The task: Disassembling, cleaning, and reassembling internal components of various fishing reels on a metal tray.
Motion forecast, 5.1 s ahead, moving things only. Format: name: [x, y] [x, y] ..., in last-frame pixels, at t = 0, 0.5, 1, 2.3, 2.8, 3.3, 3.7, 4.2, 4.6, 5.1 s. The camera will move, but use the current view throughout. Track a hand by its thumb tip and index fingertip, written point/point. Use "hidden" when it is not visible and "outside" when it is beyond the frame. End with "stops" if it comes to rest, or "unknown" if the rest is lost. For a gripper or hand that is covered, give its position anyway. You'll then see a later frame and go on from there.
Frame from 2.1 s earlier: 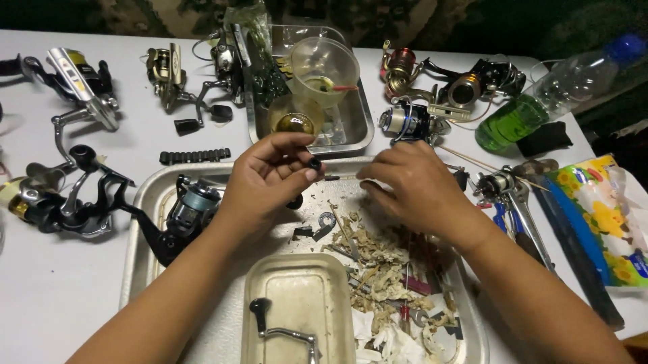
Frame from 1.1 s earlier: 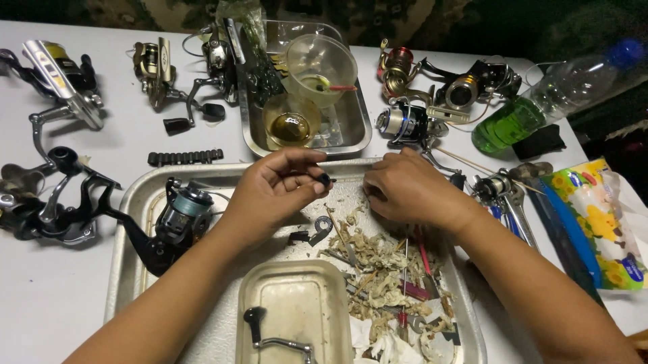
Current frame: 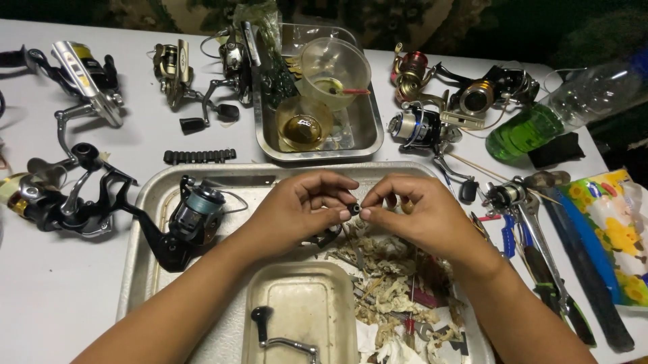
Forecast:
small black cylindrical reel part: [353, 208] [353, 206] [352, 203] [340, 184] [347, 199] [358, 229] stops
thin wooden stick: [350, 241] [350, 241] [350, 241] hidden [406, 217] [418, 232] [414, 233] [409, 235] [408, 239] [410, 241]
left hand: [346, 218]/[351, 183] [348, 214]/[351, 180] [345, 213]/[351, 180] [333, 195]/[337, 161] [340, 206]/[346, 175] [353, 234]/[362, 209] [353, 235]/[363, 211] stops
right hand: [357, 218]/[358, 209] [368, 211]/[365, 210] [396, 195]/[391, 192] [351, 235]/[342, 210] [418, 209]/[416, 199] [414, 240]/[415, 234] [407, 239]/[407, 233] [401, 242]/[399, 235] [394, 246]/[396, 239] [393, 247]/[394, 242]

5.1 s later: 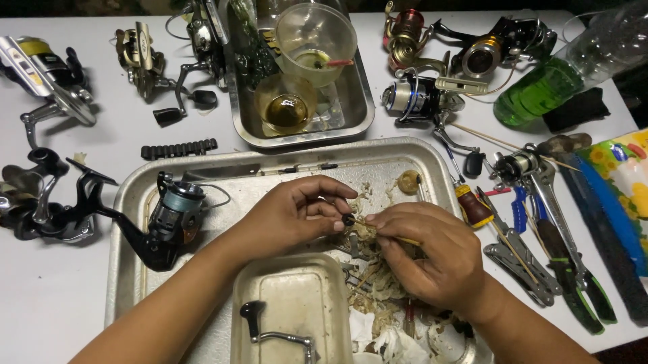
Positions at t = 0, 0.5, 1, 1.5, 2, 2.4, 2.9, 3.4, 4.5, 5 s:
small black cylindrical reel part: [348, 219] [349, 220] [346, 214] [307, 159] [304, 160] [298, 155] [273, 136] [240, 120] [323, 181] [340, 203]
thin wooden stick: [393, 235] [391, 237] [411, 233] [391, 216] hidden hidden hidden hidden [397, 242] [397, 242]
left hand: [343, 228]/[354, 198] [343, 229]/[354, 199] [339, 223]/[351, 194] [302, 172]/[302, 139] [299, 174]/[302, 138] [287, 165]/[287, 134] [268, 150]/[265, 132] [228, 129]/[231, 112] [316, 192]/[326, 168] [334, 208]/[341, 194]
right hand: [379, 238]/[381, 232] [380, 241]/[381, 233] [407, 237]/[413, 233] [393, 241]/[375, 181] [389, 218]/[382, 199] [395, 204]/[387, 195] [369, 202]/[355, 188] [286, 193]/[285, 180] [429, 168]/[418, 194] [411, 202]/[403, 185]

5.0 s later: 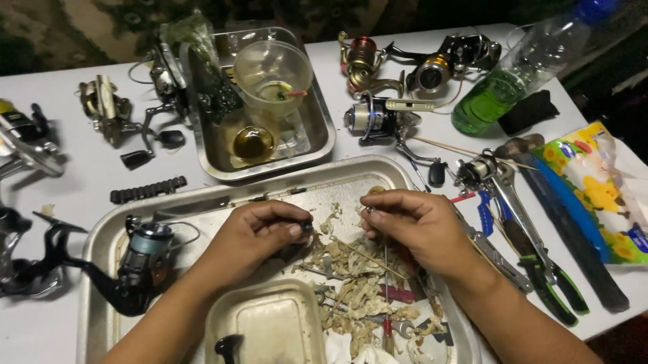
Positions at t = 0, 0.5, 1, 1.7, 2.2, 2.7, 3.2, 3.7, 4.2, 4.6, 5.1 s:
small black cylindrical reel part: [306, 226] [305, 222] [308, 231] [314, 237] [316, 240] [313, 240] [313, 240] [314, 240] [313, 240] [308, 229] [303, 224]
tiny metal bearing: [369, 210] [371, 207] [367, 221] [362, 232] [341, 236] [312, 241] [308, 242] [312, 241] [313, 239] [308, 228] [303, 223]
left hand: [299, 232]/[307, 217] [300, 232]/[308, 207] [302, 241]/[310, 210] [307, 247]/[314, 216] [309, 252]/[319, 220] [308, 246]/[316, 209] [309, 247]/[317, 210] [307, 247]/[316, 210] [306, 247]/[317, 214] [302, 238]/[310, 207] [300, 234]/[306, 204]
right hand: [371, 219]/[362, 203] [376, 218]/[370, 198] [369, 229]/[364, 214] [361, 243]/[358, 228] [344, 238]/[339, 226] [318, 242]/[309, 238] [314, 245]/[304, 240] [323, 248]/[315, 246] [344, 237]/[334, 227] [401, 270]/[399, 265] [418, 282]/[413, 278]

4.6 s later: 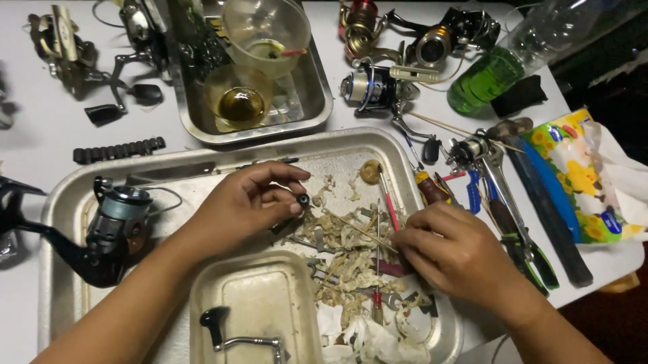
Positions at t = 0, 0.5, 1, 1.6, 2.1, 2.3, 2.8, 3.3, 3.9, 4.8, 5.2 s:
small black cylindrical reel part: [303, 200] [298, 195] [294, 190] [301, 196] [303, 195] [303, 195] [297, 187] [294, 180] [284, 170] [288, 173] [292, 177]
thin wooden stick: [364, 234] [364, 234] [364, 234] [379, 157] [345, 186] [346, 188] [374, 167] [425, 239] [343, 286] stops
pink-handled brush: [390, 205] [390, 205] [390, 205] [390, 205] [390, 205] [390, 205] [390, 205] [390, 205] [390, 205] [385, 198] [407, 180]
tiny metal bearing: [303, 199] [298, 194] [294, 189] [302, 195] [303, 195] [303, 195] hidden hidden hidden hidden hidden
left hand: [297, 210]/[305, 177] [295, 205]/[301, 174] [291, 201]/[297, 171] [295, 205]/[303, 175] [296, 203]/[304, 174] [297, 204]/[304, 175] [292, 196]/[299, 168] [289, 194]/[292, 171] [278, 183]/[274, 161] [281, 186]/[286, 168] [282, 183]/[290, 169]
right hand: [399, 245]/[397, 240] [413, 257]/[409, 253] [376, 248]/[367, 225] [351, 183]/[362, 161] [320, 192]/[326, 185] [319, 193]/[325, 185] [366, 186]/[367, 163] [409, 239]/[403, 231] [368, 265]/[363, 257] [386, 218]/[399, 216] [410, 205]/[408, 199]

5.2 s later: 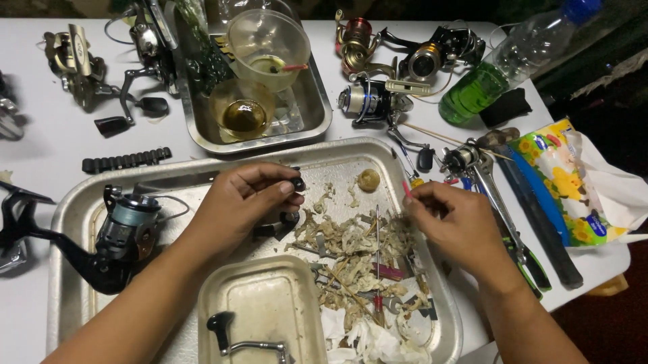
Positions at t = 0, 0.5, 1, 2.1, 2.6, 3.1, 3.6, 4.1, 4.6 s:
small black cylindrical reel part: [298, 184] [303, 192] [302, 192] [304, 193] [308, 197] [310, 200] [310, 203] stops
pink-handled brush: [406, 186] [432, 152] [403, 170] [414, 175] [375, 195] [371, 199] [372, 209] stops
left hand: [288, 190]/[296, 176] [294, 195]/[305, 185] [293, 196]/[303, 186] [296, 196]/[306, 187] [300, 201]/[312, 191] [301, 204]/[312, 193] [302, 205]/[312, 195] [304, 209]/[313, 197] [305, 210]/[315, 199]
right hand: [409, 210]/[407, 205] [424, 177]/[430, 158] [398, 174]/[400, 168] [414, 184]/[415, 177] [378, 205]/[377, 194] [370, 208]/[371, 198] [370, 213]/[368, 205] [364, 218]/[362, 209] [364, 212]/[366, 205]

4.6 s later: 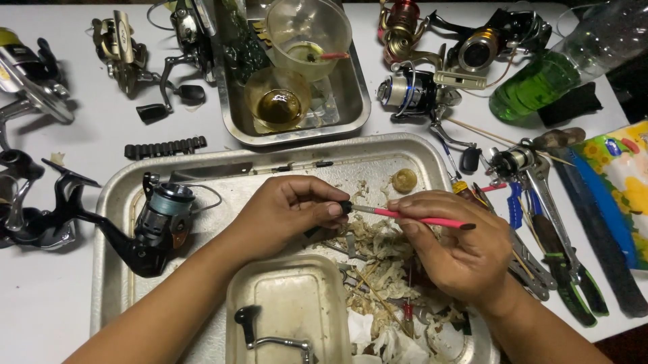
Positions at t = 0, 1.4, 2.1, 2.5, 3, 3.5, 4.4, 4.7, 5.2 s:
right hand: [403, 221]/[406, 213] [407, 220]/[410, 214] [406, 226]/[408, 221] [418, 226]/[419, 218] [404, 229]/[403, 217] [405, 223]/[408, 211] [393, 239]/[406, 223] [408, 230]/[407, 223] [406, 222]/[412, 214]

